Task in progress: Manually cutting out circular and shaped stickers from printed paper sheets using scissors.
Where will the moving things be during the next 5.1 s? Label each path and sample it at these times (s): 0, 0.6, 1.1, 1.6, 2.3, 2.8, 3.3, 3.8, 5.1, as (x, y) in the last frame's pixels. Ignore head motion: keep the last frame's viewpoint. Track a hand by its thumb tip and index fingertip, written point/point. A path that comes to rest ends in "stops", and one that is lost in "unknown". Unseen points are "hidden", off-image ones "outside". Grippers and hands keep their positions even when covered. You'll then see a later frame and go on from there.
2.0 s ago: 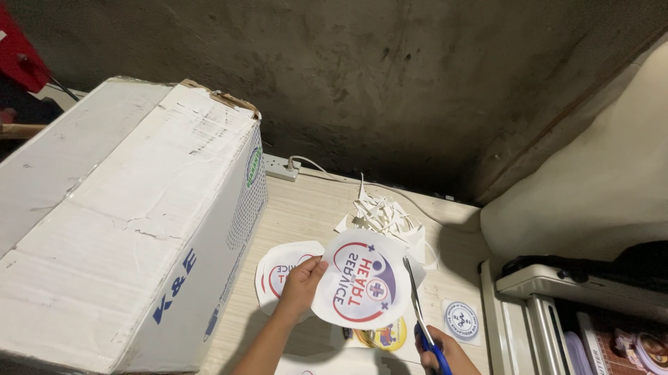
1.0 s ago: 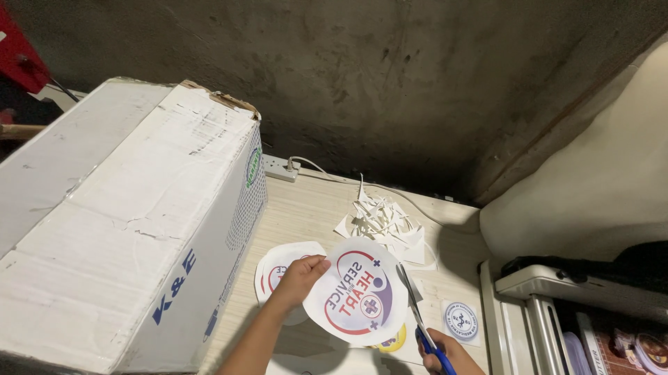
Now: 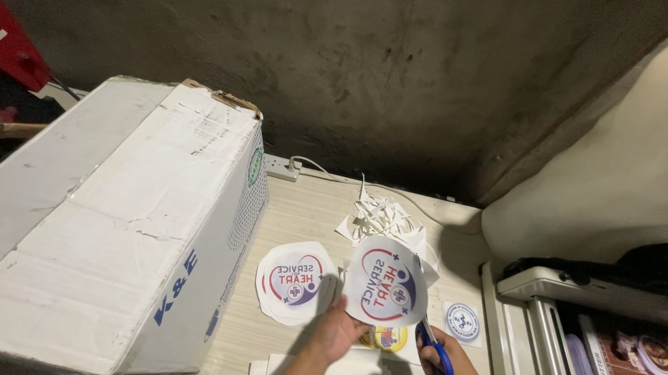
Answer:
blue-handled scissors: (427, 331) (420, 324) (418, 320) (413, 322) (414, 315) stops
round Service Heart sticker: (385, 282) (371, 279) (368, 277) (360, 276) (368, 286) (365, 285) (375, 286) (373, 276) (371, 271)
left hand: (342, 296)/(364, 289) (339, 279)/(343, 279) (338, 275)/(343, 275) (328, 271)/(339, 270) (335, 273)/(342, 274) (334, 271)/(340, 273) (359, 301)/(366, 295) (341, 282)/(339, 293) (346, 292)/(352, 291)
right hand: (428, 346)/(419, 347) (439, 350)/(412, 345) (421, 343)/(409, 344) (405, 345)/(406, 343) (422, 341)/(404, 337) (413, 338)/(404, 340) (409, 333)/(402, 331) (421, 339)/(405, 335) (412, 338)/(407, 338)

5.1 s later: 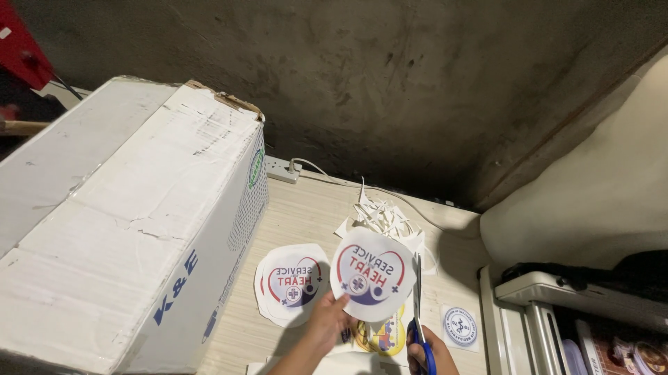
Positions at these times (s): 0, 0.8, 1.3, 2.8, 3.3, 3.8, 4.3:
blue-handled scissors: (417, 320) (417, 318) (414, 322) (418, 326) (415, 331) stops
round Service Heart sticker: (373, 274) (371, 269) (363, 265) (368, 281) (367, 283) (364, 285) (360, 281)
left hand: (347, 295)/(353, 294) (338, 284)/(344, 285) (328, 276)/(336, 275) (330, 275)/(337, 276) (330, 277)/(338, 276) (329, 278)/(336, 275) (323, 277)/(330, 275)
right hand: (413, 342)/(408, 342) (417, 341)/(407, 342) (409, 345)/(407, 346) (422, 349)/(410, 343) (411, 352)/(406, 349) (405, 353)/(405, 356) (402, 352)/(402, 351)

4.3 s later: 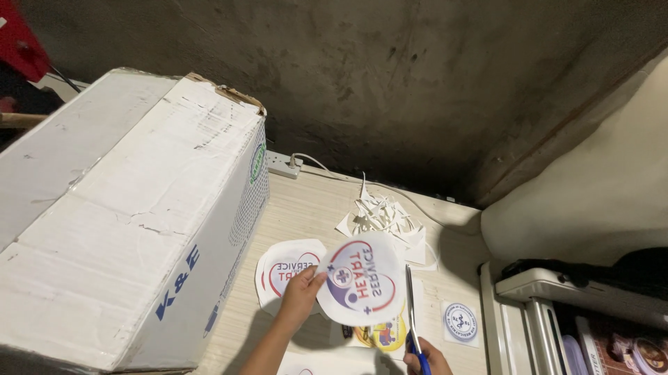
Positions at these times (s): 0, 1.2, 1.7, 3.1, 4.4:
blue-handled scissors: (412, 330) (439, 313) (440, 313) (436, 305) (438, 307)
round Service Heart sticker: (361, 278) (288, 261) stops
curved white paper offcut: hidden (369, 285) (380, 282) (402, 230) (382, 227)
left hand: (325, 274)/(331, 272) (354, 313)/(351, 293) (362, 298)/(369, 281) (405, 208)/(408, 204) (382, 280)/(379, 243)
right hand: (403, 349)/(403, 348) (433, 334)/(449, 322) stops

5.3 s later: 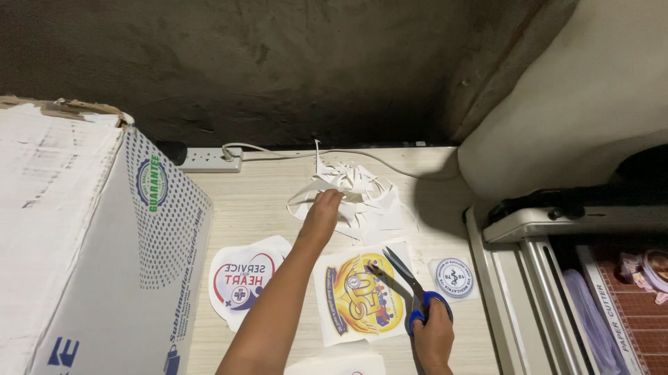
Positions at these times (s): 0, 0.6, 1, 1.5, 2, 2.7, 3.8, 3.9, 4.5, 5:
blue-handled scissors: (416, 290) (417, 291) (419, 294) (419, 296) (420, 298) (424, 305) (426, 303) (426, 302) (430, 312) (432, 314)
yellow 50 heart print sheet: (364, 294) (364, 294) (364, 294) (364, 294) (366, 301) (364, 305) (358, 302) (358, 302) (365, 309) (365, 311)
curved white paper offcut: (332, 198) (333, 205) (330, 211) stops
left hand: (334, 209)/(341, 195) (327, 226)/(321, 215) (348, 267)/(334, 247) (333, 311)/(314, 295) (327, 311)/(321, 299) (329, 314)/(328, 325) (319, 320)/(322, 313) (319, 321)/(322, 315) (329, 325)/(324, 318) (325, 331)/(319, 332)
right hand: (419, 319)/(433, 299) (419, 320)/(433, 300) (419, 321)/(432, 302) (420, 324)/(432, 305) (420, 326)/(431, 310) (422, 335)/(434, 317) (407, 326)/(428, 322) (416, 330)/(431, 319) (410, 335)/(425, 338) (411, 339)/(424, 342)

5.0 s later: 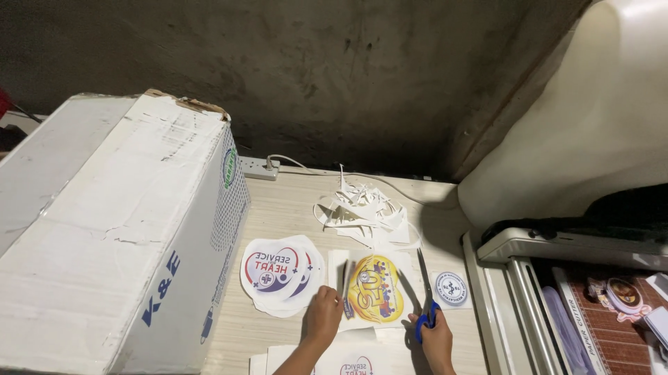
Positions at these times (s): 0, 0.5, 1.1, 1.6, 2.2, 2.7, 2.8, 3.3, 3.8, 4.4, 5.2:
blue-handled scissors: (429, 297) (422, 305) (415, 287) (416, 274) (421, 290) (387, 314) (389, 308) (392, 290) (396, 291) (396, 285) (400, 286)
yellow 50 heart print sheet: (375, 289) (370, 261) (370, 258) (355, 269) (346, 265) (346, 245) (347, 244) (351, 226) (350, 223) (359, 234) (364, 242)
left hand: (341, 300)/(337, 299) (350, 299)/(348, 298) (355, 300)/(350, 296) (309, 271)/(320, 269) (318, 277)/(325, 276) (319, 263)/(323, 262) (322, 262)/(324, 265) (327, 243)/(332, 246) (322, 231)/(324, 234) (331, 243)/(331, 253) (334, 247)/(339, 251)
right hand: (410, 315)/(421, 321) (405, 313)/(408, 311) (395, 301)/(400, 296) (397, 293)/(402, 290) (402, 307)/(402, 297) (390, 345)/(369, 333) (392, 339)/(373, 328) (386, 309)/(378, 314) (401, 315)/(389, 318) (393, 308)/(386, 315) (403, 296)/(386, 305)

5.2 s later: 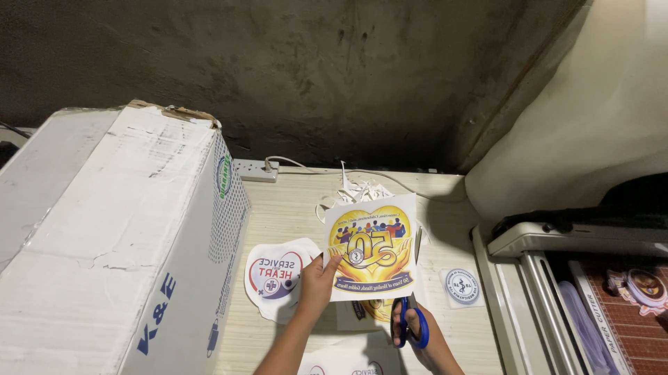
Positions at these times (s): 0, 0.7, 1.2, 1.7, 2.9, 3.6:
blue-handled scissors: (410, 294) (413, 290) (415, 293) (418, 288) (434, 294) (443, 300)
yellow 50 heart print sheet: (371, 248) (368, 248) (368, 251) (372, 260) (367, 276) (362, 280)
left hand: (339, 256)/(344, 259) (336, 255)/(341, 258) (334, 256)/(340, 259) (338, 261)/(341, 264) (335, 268)/(334, 277) (327, 266)/(333, 270)
right hand: (414, 306)/(396, 313) (408, 307)/(404, 318) (417, 316)/(409, 320) (423, 303)/(410, 316) (444, 316)/(439, 321) (450, 326)/(457, 328)

